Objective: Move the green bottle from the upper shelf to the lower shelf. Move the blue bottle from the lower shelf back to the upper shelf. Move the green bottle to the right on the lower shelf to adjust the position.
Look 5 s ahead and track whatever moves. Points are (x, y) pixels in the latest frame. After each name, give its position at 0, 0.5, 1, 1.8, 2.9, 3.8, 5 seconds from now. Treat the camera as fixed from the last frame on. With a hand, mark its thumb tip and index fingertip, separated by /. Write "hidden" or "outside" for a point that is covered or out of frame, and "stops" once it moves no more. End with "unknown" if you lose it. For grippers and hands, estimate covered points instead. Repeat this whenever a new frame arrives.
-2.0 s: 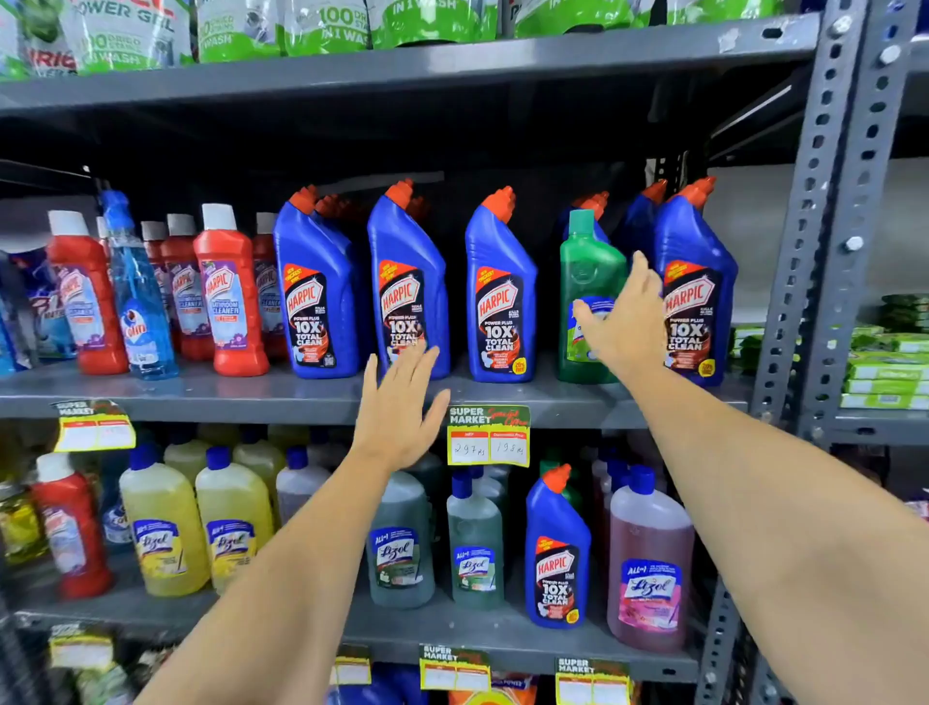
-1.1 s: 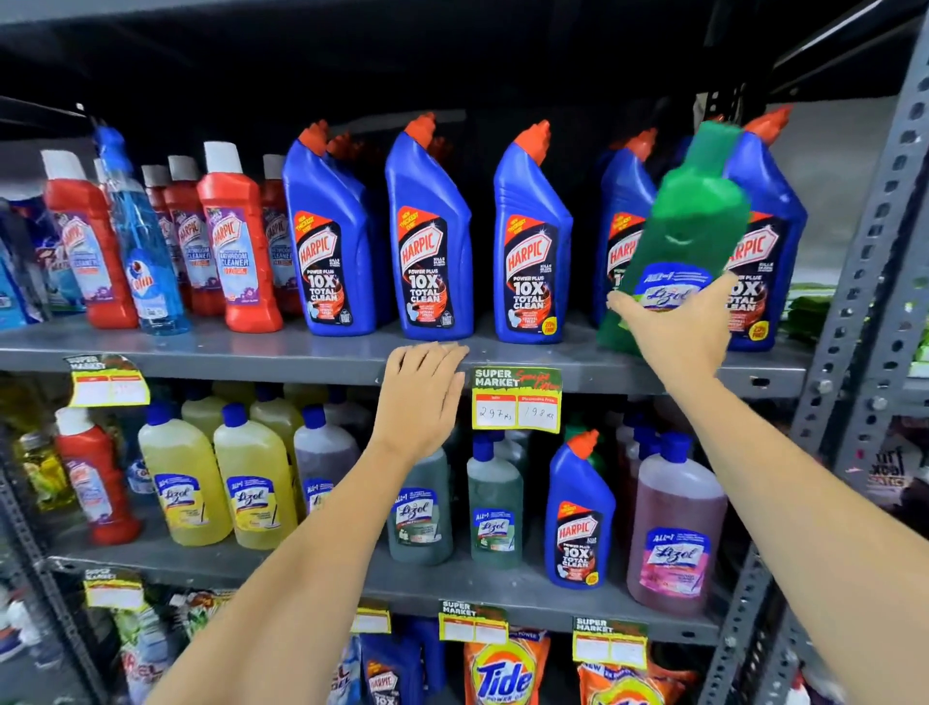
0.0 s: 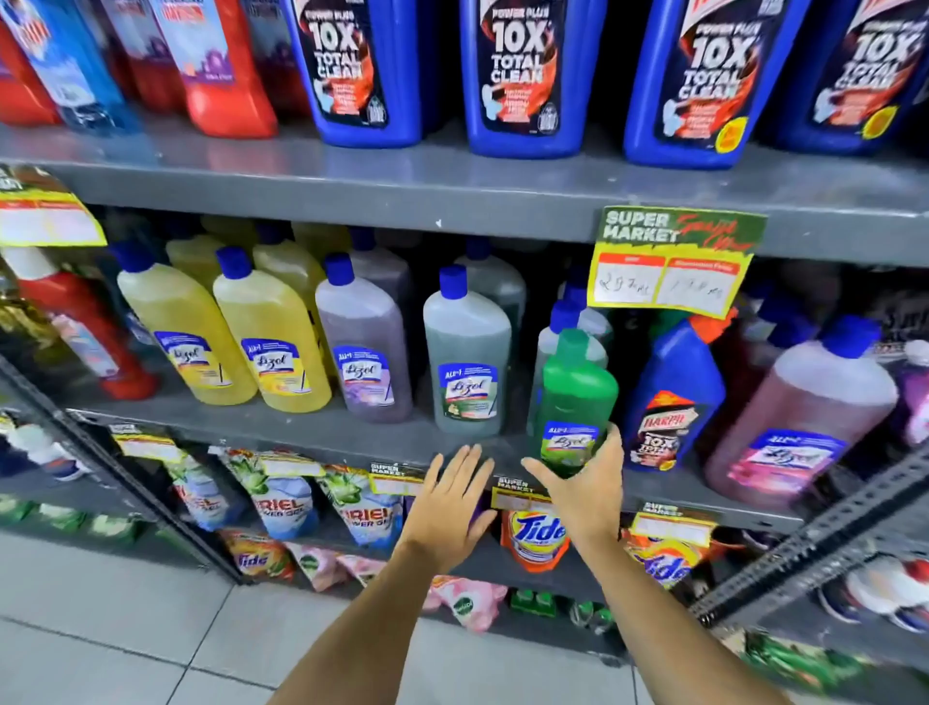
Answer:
green Lizol bottle: (573, 407) (573, 413) (573, 413) (573, 413) (573, 413) (573, 401) (674, 412)
blue Harpic bottle: (674, 395) (676, 390) (715, 455) outside outside outside outside
left hand: (490, 511)/(485, 462) (487, 503)/(487, 455) (491, 469)/(492, 437) (576, 191)/(558, 177) (582, 183)/(563, 175) (524, 498)/(501, 449) (515, 506)/(503, 454)
right hand: (524, 460)/(593, 423) (610, 417)/(715, 404) (640, 488)/(739, 467) (854, 31)/outside (786, 107)/outside (531, 438)/(615, 404) (618, 453)/(705, 433)

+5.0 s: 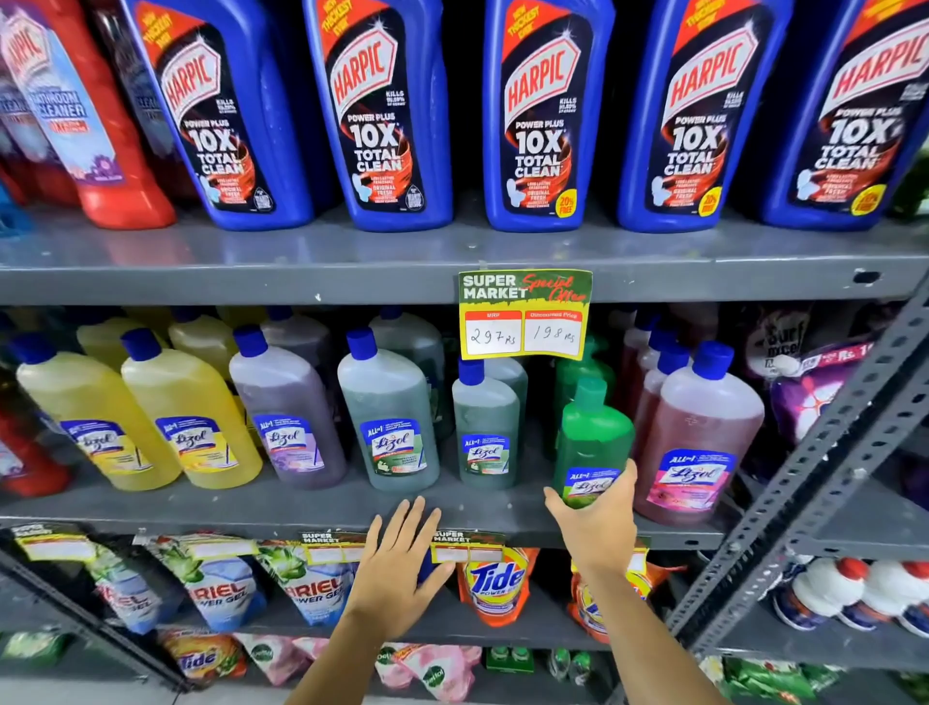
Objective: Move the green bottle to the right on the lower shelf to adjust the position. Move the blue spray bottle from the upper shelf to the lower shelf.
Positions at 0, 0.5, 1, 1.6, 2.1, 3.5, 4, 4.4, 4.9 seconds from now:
blue Colin spray bottle: outside outside outside outside outside outside (19, 446) (90, 440) (72, 444)
left hand: (449, 558)/(436, 506) (449, 562)/(435, 508) (404, 542)/(393, 482) outside outside outside outside/(29, 533) (7, 555)/(32, 505) (3, 556)/(32, 506)
right hand: (545, 490)/(622, 460) (540, 479)/(612, 446) (516, 486)/(578, 440) (61, 300)/(84, 216) outside outside (60, 513)/(109, 452) (142, 487)/(164, 432) (147, 493)/(183, 473)

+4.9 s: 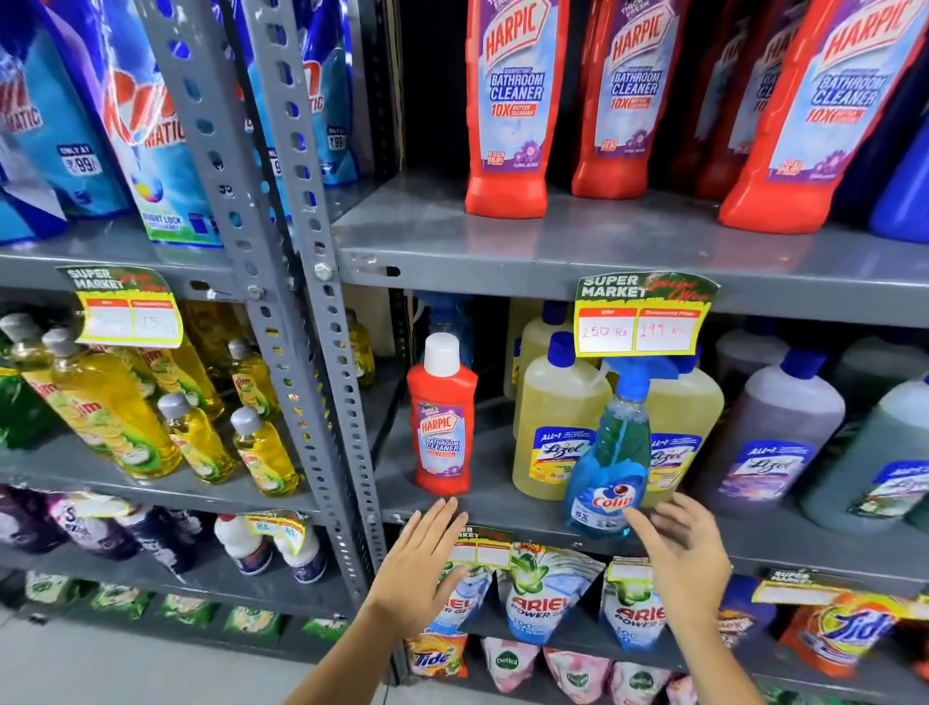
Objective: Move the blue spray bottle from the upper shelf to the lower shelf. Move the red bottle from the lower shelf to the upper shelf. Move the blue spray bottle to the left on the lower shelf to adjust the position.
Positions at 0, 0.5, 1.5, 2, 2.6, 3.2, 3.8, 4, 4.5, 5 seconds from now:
blue Colin spray bottle: (615, 454) (615, 454) (615, 454) (615, 454) (615, 454) (615, 454) (615, 454) (615, 454) (612, 455) (493, 432)
red Harpic bathroom cleaner bottle: (441, 419) (441, 419) outside (699, 55) (672, 58) (656, 61) stops
left hand: (466, 562)/(463, 508) (464, 565)/(460, 514) (499, 366)/(493, 296) (528, 312)/(512, 241) (530, 311)/(515, 244) (527, 311)/(514, 241) (501, 353)/(488, 275) (472, 447)/(463, 392) (449, 552)/(435, 529) (450, 551)/(444, 505)
right hand: (628, 512)/(665, 494) (439, 455)/(477, 408) (727, 129)/(806, 11) (667, 107)/(693, 66) (617, 217)/(672, 137) (619, 210)/(651, 130) (799, 154)/(833, 124) (753, 340)/(754, 334) (602, 512)/(619, 472) (485, 489)/(513, 461)

